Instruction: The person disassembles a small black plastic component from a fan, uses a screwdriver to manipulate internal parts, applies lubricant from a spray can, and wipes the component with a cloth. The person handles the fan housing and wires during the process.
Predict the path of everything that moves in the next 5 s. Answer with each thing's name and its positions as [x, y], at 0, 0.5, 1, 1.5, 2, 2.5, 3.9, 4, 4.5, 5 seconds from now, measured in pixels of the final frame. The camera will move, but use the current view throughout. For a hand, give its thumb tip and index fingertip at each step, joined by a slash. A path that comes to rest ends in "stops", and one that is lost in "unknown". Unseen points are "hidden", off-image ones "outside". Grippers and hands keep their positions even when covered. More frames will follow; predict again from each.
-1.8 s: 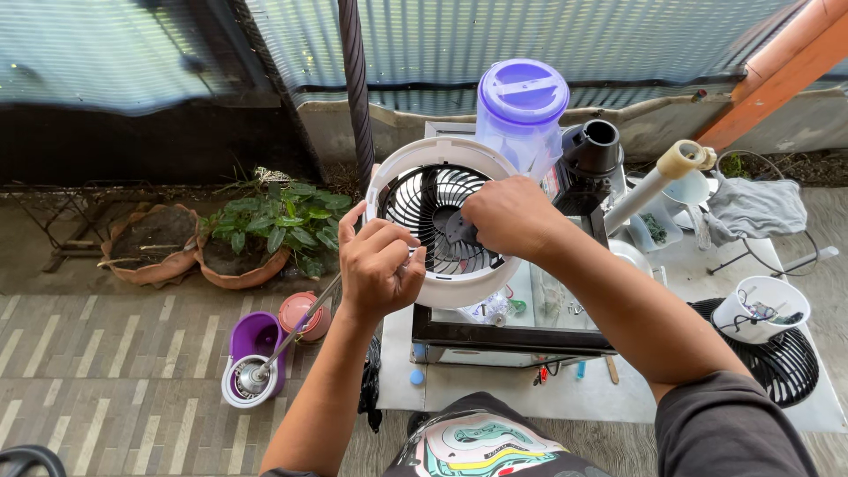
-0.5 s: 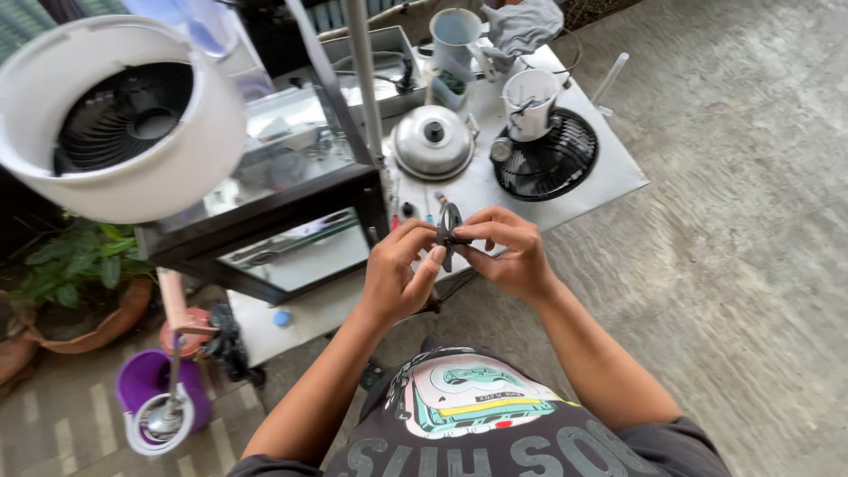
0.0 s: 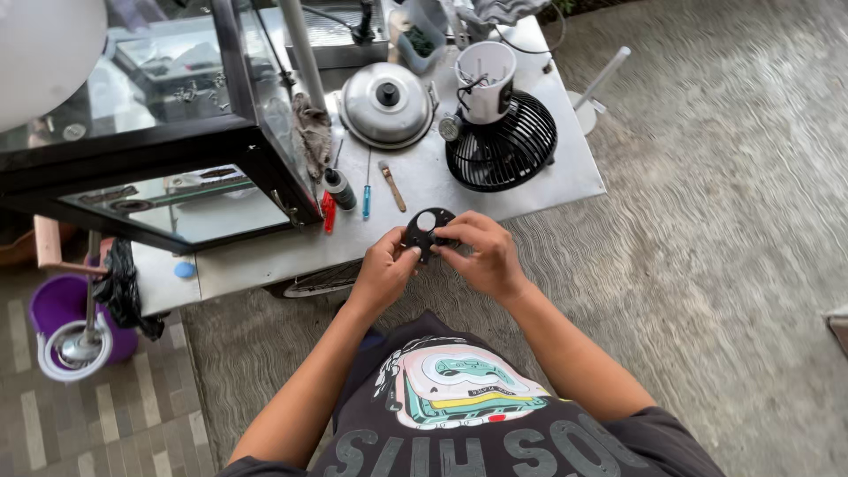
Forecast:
round black plastic fan bracket: [427, 231] [358, 228] [363, 210] [448, 189] [495, 167] [512, 154] [491, 156] [489, 157] [483, 156] [490, 164]
small wooden-handled brush: [392, 187] [398, 187] [404, 190] [493, 166] [558, 155] [588, 125] [563, 145] [570, 139] [554, 157] [552, 170]
left hand: [417, 248]/[424, 241] [353, 236]/[359, 236] [358, 219]/[363, 221] [450, 201]/[446, 199] [497, 178]/[493, 171] [515, 165]/[510, 157] [493, 170]/[487, 159] [492, 173]/[486, 162] [469, 167]/[475, 158] [470, 172]/[484, 166]
right hand: [438, 248]/[439, 229] [401, 215]/[404, 205] [417, 205]/[421, 203] [499, 166]/[498, 159] [555, 156]/[554, 153] [586, 132]/[585, 124] [561, 151]/[562, 146] [566, 148]/[569, 139] [554, 165]/[554, 159] [546, 178]/[544, 173]

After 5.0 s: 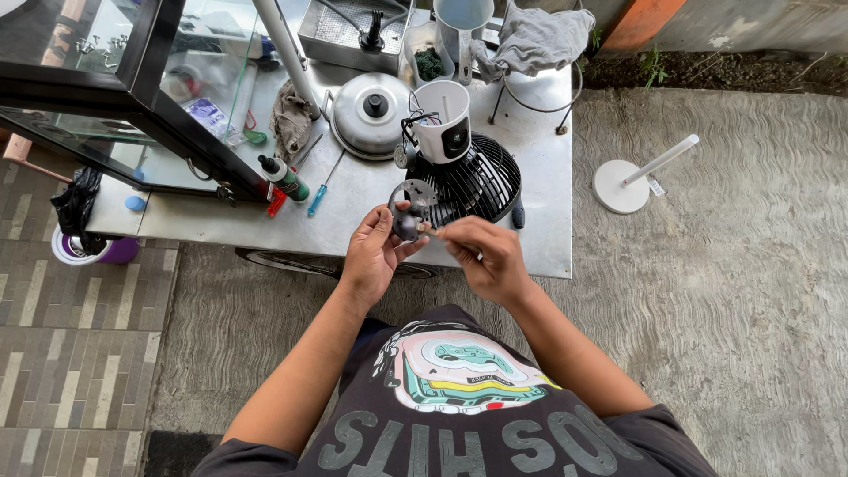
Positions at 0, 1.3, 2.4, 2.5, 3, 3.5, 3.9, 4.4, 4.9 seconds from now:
round black plastic fan bracket: [411, 208] [417, 216] [416, 229] [418, 226] [416, 221] [428, 221] stops
small wooden-handled brush: [445, 236] [446, 222] [459, 231] [459, 232] [472, 210] [456, 226] [445, 236] [456, 226] [458, 231]
left hand: [385, 210]/[405, 208] [399, 218]/[411, 213] [409, 229]/[421, 221] [409, 232]/[419, 221] [421, 232]/[424, 220] [423, 232]/[427, 217] [415, 228]/[424, 221] [421, 227]/[423, 202] [420, 230]/[421, 201]
right hand: [446, 242]/[441, 236] [454, 234]/[450, 221] [462, 233]/[455, 229] [461, 237]/[457, 233] [475, 214]/[469, 208] [465, 236]/[458, 228] [455, 248]/[447, 237] [455, 234]/[451, 222] [454, 232]/[450, 224]

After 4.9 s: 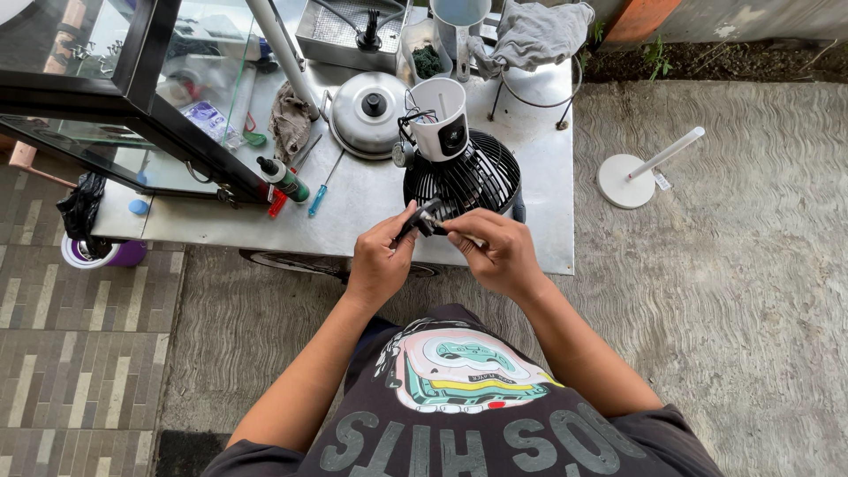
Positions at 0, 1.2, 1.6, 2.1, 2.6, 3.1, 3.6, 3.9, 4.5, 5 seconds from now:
round black plastic fan bracket: [420, 220] [409, 210] [400, 208] [398, 209] [397, 204] [398, 200] [400, 202] [405, 207] [414, 210] [415, 208]
left hand: [415, 230]/[416, 201] [403, 220]/[408, 204] [394, 216]/[401, 203] [392, 215]/[400, 207] [388, 211]/[392, 201] [390, 210]/[392, 197] [394, 213]/[396, 198] [398, 215]/[400, 201] [406, 220]/[410, 204] [407, 218]/[409, 203]

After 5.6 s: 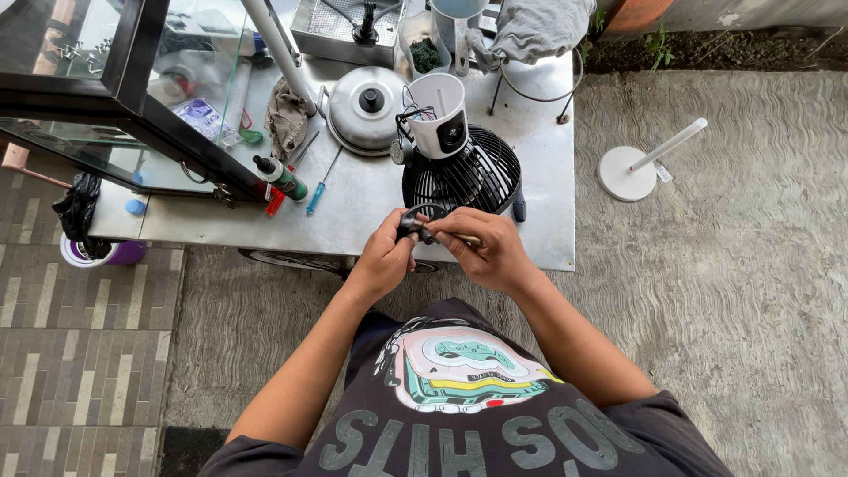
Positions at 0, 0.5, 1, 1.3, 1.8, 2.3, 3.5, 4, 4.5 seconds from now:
round black plastic fan bracket: [419, 221] [426, 213] [411, 205] [401, 202] [403, 206] [411, 215] [397, 206] stops
small wooden-handled brush: [448, 236] [436, 236] [439, 229] [443, 224] [457, 217] [448, 222] [436, 243] [445, 239] [449, 231]
left hand: [414, 235]/[425, 224] [409, 238]/[422, 207] [369, 206]/[405, 202] [364, 203]/[393, 204] [373, 204]/[394, 208] [378, 211]/[408, 215] [385, 209]/[393, 210] stops
right hand: [439, 235]/[432, 226] [436, 243]/[425, 234] [442, 232]/[435, 224] [448, 230]/[441, 221] [458, 221]/[449, 213] [447, 225]/[439, 216] [437, 247]/[429, 239] [445, 240]/[439, 234] [451, 234]/[444, 225]

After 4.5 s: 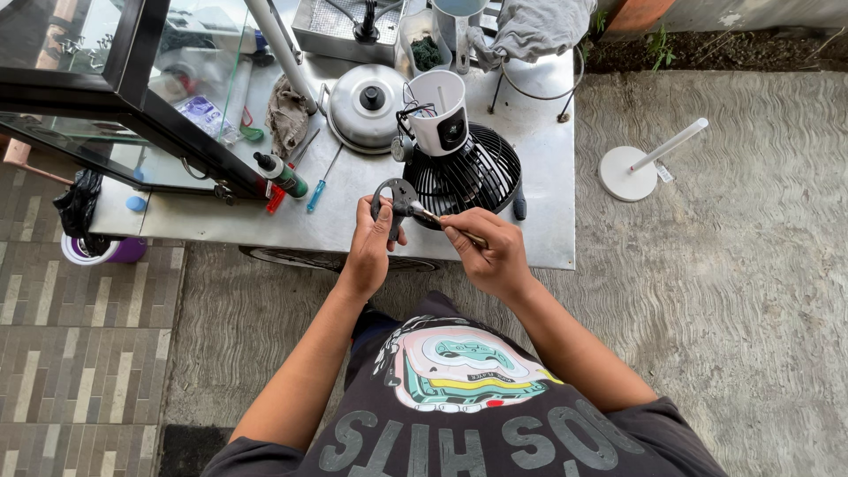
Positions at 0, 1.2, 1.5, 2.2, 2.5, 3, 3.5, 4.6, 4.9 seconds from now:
round black plastic fan bracket: [395, 203] [389, 206] [390, 207] [359, 181] [343, 179] [343, 182] [355, 175] [320, 155] [314, 150]
small wooden-handled brush: [448, 225] [444, 235] [440, 225] [386, 215] [387, 182] [380, 189] [396, 186] [347, 187] [339, 178]
left hand: [384, 207]/[391, 208] [383, 210]/[382, 203] [376, 208]/[381, 180] [341, 182]/[377, 200] [341, 186]/[350, 202] [345, 195]/[333, 205] [359, 185]/[346, 193] [325, 162]/[324, 168] [319, 159]/[318, 165]
right hand: [450, 229]/[444, 220] [446, 238]/[437, 232] [440, 231]/[432, 218] [384, 218]/[378, 210] [379, 180]/[382, 170] [375, 192]/[375, 185] [392, 187]/[389, 178] [338, 193]/[333, 181] [333, 182]/[328, 171]

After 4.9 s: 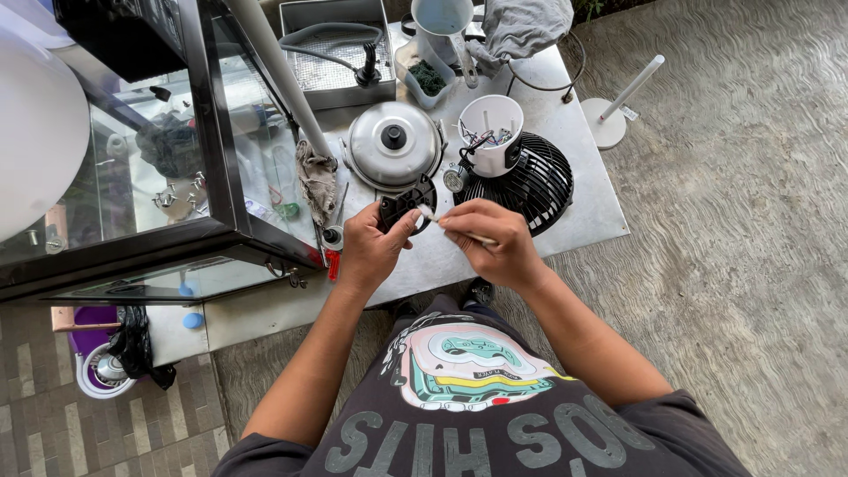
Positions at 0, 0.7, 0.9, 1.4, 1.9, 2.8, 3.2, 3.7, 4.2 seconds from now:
round black plastic fan bracket: [407, 207] [398, 204] [396, 196] [401, 195] [403, 189] stops
small wooden-handled brush: [456, 228] [456, 199] [440, 225] [437, 229] [452, 212] [449, 219] [454, 223] [460, 213] [438, 234]
left hand: [418, 214]/[411, 220] [407, 212]/[400, 219] [403, 206]/[399, 209] [408, 203]/[404, 213] [390, 200]/[407, 206] [396, 205]/[410, 208] [397, 206]/[409, 207] [391, 205]/[407, 203] [389, 207]/[412, 209]
right hand: [448, 233]/[444, 225] [448, 201]/[442, 191] [433, 230]/[427, 220] [427, 234]/[422, 226] [443, 211]/[438, 204] [445, 220]/[441, 214] [444, 222]/[442, 217] [456, 210]/[452, 200] [433, 237]/[427, 225]

